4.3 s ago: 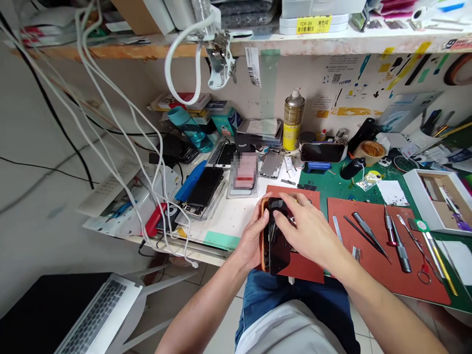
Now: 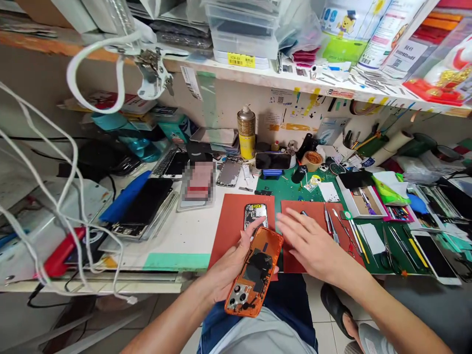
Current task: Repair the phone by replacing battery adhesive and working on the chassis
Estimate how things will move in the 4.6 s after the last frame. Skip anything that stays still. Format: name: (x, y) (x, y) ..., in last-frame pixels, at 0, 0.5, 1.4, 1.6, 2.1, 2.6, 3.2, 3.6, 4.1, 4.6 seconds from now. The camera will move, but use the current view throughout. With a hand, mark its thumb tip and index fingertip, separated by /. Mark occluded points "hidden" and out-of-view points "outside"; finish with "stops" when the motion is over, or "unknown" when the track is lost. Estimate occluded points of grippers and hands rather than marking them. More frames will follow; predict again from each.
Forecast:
orange phone back housing: (254, 272) (271, 256) (259, 256) (259, 256) (257, 256) (257, 255) (259, 255) (260, 254) (252, 255) (219, 250)
left hand: (245, 226)/(261, 218) (220, 212)/(244, 225) (268, 257)/(258, 240) (269, 256)/(257, 244) (271, 251)/(256, 243) (272, 252)/(258, 242) (271, 253)/(258, 241) (272, 254)/(259, 243) (256, 245)/(252, 235) (203, 232)/(222, 225)
right hand: (297, 245)/(274, 229) (296, 260)/(294, 223) (280, 262)/(273, 259) (278, 262)/(271, 260) (278, 264)/(271, 262) (278, 264)/(273, 263) (278, 263)/(273, 262) (278, 263)/(273, 262) (285, 268)/(277, 263) (249, 263)/(269, 239)

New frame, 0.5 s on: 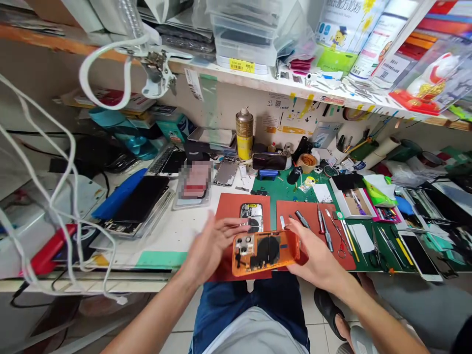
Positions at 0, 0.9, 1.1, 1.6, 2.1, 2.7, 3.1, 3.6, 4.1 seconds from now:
orange phone back housing: (265, 252) (254, 252) (254, 253) (252, 253) (252, 252) (254, 252) (255, 251) (247, 252) (215, 247)
left hand: (217, 209)/(240, 222) (263, 253)/(254, 238) (264, 252)/(252, 241) (266, 248)/(251, 241) (267, 249)/(253, 239) (266, 250)/(254, 239) (266, 251)/(255, 240) (251, 241)/(247, 233) (199, 229)/(218, 223)
right hand: (289, 257)/(288, 220) (275, 259)/(268, 256) (273, 258)/(266, 257) (272, 260)/(265, 259) (272, 260)/(267, 259) (272, 259)/(267, 258) (273, 259)/(268, 259) (279, 264)/(271, 259) (244, 260)/(264, 237)

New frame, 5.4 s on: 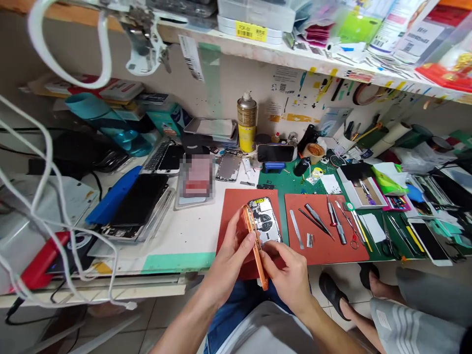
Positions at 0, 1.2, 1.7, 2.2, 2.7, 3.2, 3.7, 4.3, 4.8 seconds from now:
orange phone back housing: (255, 247) (261, 242) (262, 244) (261, 243) (250, 246) (230, 244) (236, 239) (237, 245) (241, 247)
left hand: (254, 229)/(242, 209) (263, 221)/(246, 206) (266, 221)/(250, 206) (262, 222)/(248, 206) (252, 236)/(243, 217) (231, 228)/(223, 217) (233, 225)/(228, 212) (235, 231)/(228, 216) (239, 233)/(233, 218)
right hand: (266, 251)/(261, 248) (271, 246)/(267, 243) (270, 247)/(265, 243) (272, 246)/(266, 243) (277, 251)/(270, 253) (265, 252)/(277, 235) (277, 243)/(272, 243) (251, 269)/(248, 271) (254, 274)/(251, 265)

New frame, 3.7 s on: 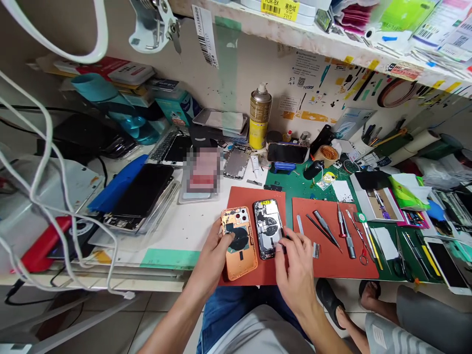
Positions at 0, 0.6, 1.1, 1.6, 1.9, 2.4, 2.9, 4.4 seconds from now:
orange phone back housing: (239, 242) (240, 250) (244, 252) (244, 249) (238, 247) (232, 250) (243, 239) (248, 236)
dark phone chassis with yellow label: (268, 228) (271, 228) (271, 229) (270, 229) (270, 230) (269, 230) (290, 240) (288, 247)
left hand: (238, 228)/(232, 212) (240, 235)/(233, 217) (243, 238)/(237, 219) (243, 236)/(235, 217) (234, 233)/(227, 217) (229, 235)/(221, 220) (243, 223)/(236, 208) (270, 225)/(288, 222)
right hand: (282, 252)/(277, 250) (253, 278)/(249, 279) (255, 282)/(252, 272) (264, 281)/(258, 272) (282, 274)/(286, 263) (265, 248)/(279, 231) (286, 260)/(299, 255) (313, 281)/(307, 274)

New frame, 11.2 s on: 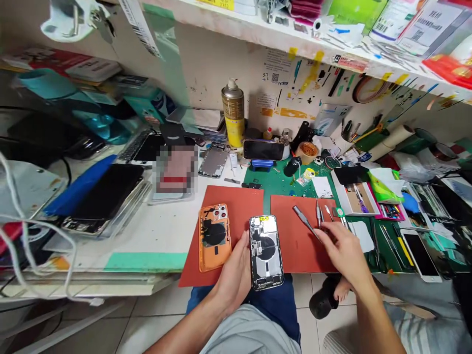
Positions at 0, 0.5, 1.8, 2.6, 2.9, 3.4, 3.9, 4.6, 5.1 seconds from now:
dark phone chassis with yellow label: (265, 252) (267, 245) (286, 233) (285, 233) (277, 235) (269, 240) (274, 238) (269, 232) (268, 236)
grey-handled screwdriver: (303, 218) (311, 217) (330, 217) stops
silver screwdriver with red cap: (319, 213) (319, 213) (319, 213) (319, 213) (319, 213) (320, 212) (323, 229) (319, 257) (318, 269)
left hand: (250, 231)/(262, 224) (253, 224)/(266, 217) (286, 230)/(278, 214) (282, 232)/(270, 212) (275, 233)/(258, 213) (265, 238)/(249, 218) (267, 238)/(256, 220) (260, 239)/(258, 222) (234, 240)/(211, 220)
right hand: (320, 228)/(320, 226) (305, 217)/(309, 223) (331, 222)/(330, 222) (331, 221)/(330, 220) (338, 232)/(330, 233) (315, 214)/(316, 219) (330, 236)/(328, 235) (326, 245)/(330, 239) (322, 260)/(329, 242)

